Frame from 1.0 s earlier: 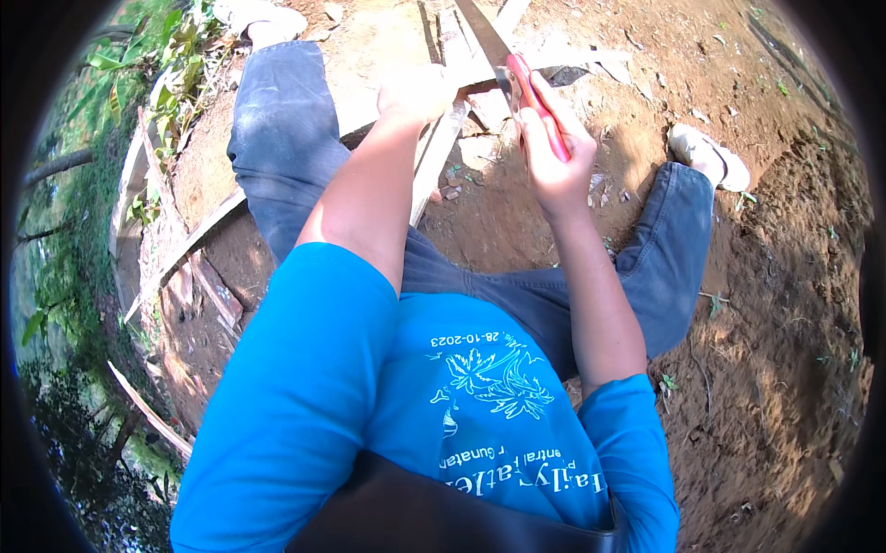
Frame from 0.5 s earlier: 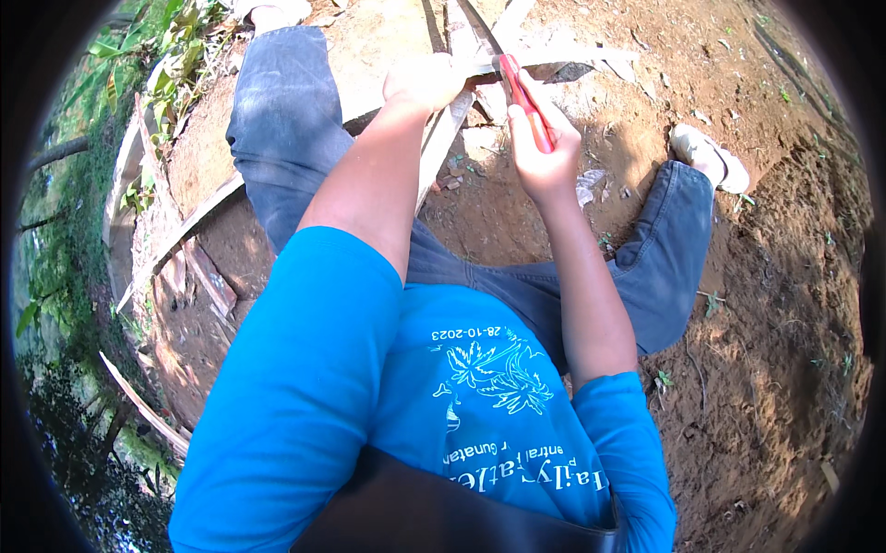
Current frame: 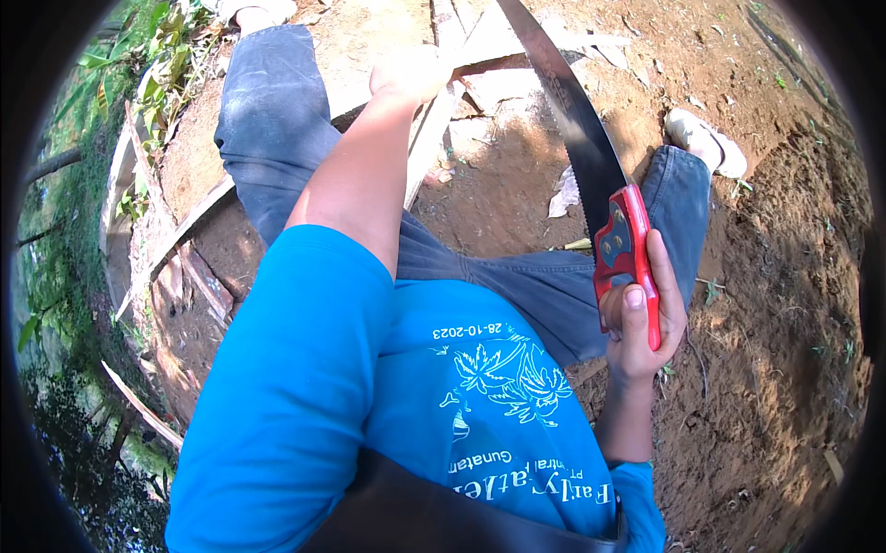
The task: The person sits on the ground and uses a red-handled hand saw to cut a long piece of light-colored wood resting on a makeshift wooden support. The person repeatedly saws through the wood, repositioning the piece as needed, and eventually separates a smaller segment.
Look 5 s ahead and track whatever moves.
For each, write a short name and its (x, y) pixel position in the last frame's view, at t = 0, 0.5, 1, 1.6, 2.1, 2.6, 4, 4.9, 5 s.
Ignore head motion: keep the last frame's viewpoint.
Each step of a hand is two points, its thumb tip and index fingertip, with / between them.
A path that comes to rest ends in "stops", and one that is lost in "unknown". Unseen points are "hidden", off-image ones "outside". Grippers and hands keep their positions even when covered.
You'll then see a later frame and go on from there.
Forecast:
red-handled hand saw: (609, 194) (517, 74) (523, 106) (505, 53) (550, 145) (501, 64) (505, 95) (519, 89) (513, 104)
right hand: (626, 282)/(635, 233) (536, 131)/(540, 96) (542, 181)/(549, 138) (522, 101)/(527, 67) (572, 226)/(578, 174) (513, 128)/(521, 93) (514, 166)/(524, 127) (537, 148)/(545, 106) (522, 174)/(533, 133)

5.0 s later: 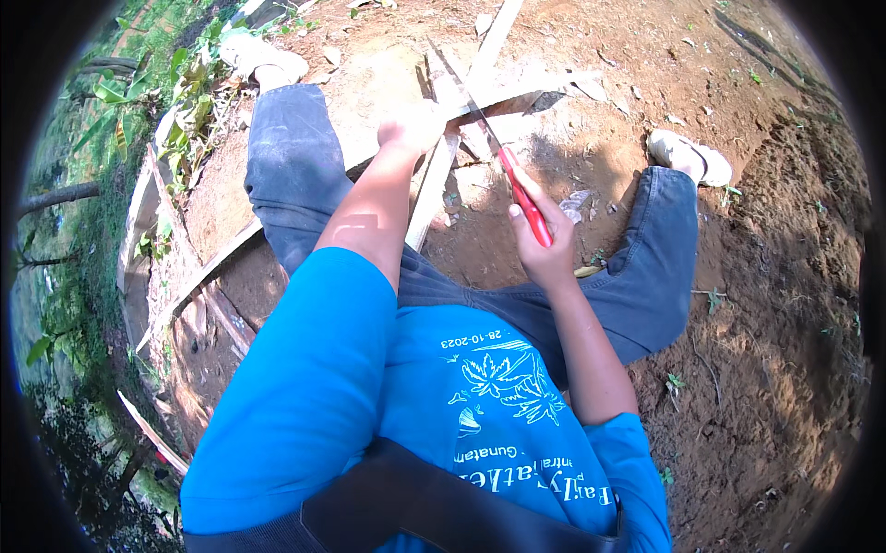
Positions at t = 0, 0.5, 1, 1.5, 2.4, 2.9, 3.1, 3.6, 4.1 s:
red-handled hand saw: (500, 149) (492, 127) (498, 126) (494, 147) (491, 153) (516, 116) (492, 116) (483, 129) (508, 155)
long light-colored wooden plank: (363, 149) (361, 152) (365, 154) (358, 144) (364, 153) (357, 128) stops
left hand: (441, 113)/(430, 114) (455, 117)/(442, 121) (453, 116)/(436, 120) (429, 102)/(422, 106) (433, 116)/(415, 113) (421, 94)/(409, 94) (419, 97)/(408, 94) stops
right hand: (513, 210)/(520, 173) (506, 190)/(505, 152) (514, 172)/(517, 135) (506, 214)/(514, 180) (505, 205)/(506, 173) (532, 172)/(537, 137) (505, 166)/(510, 134) (493, 181)/(501, 148) (512, 225)/(522, 190)

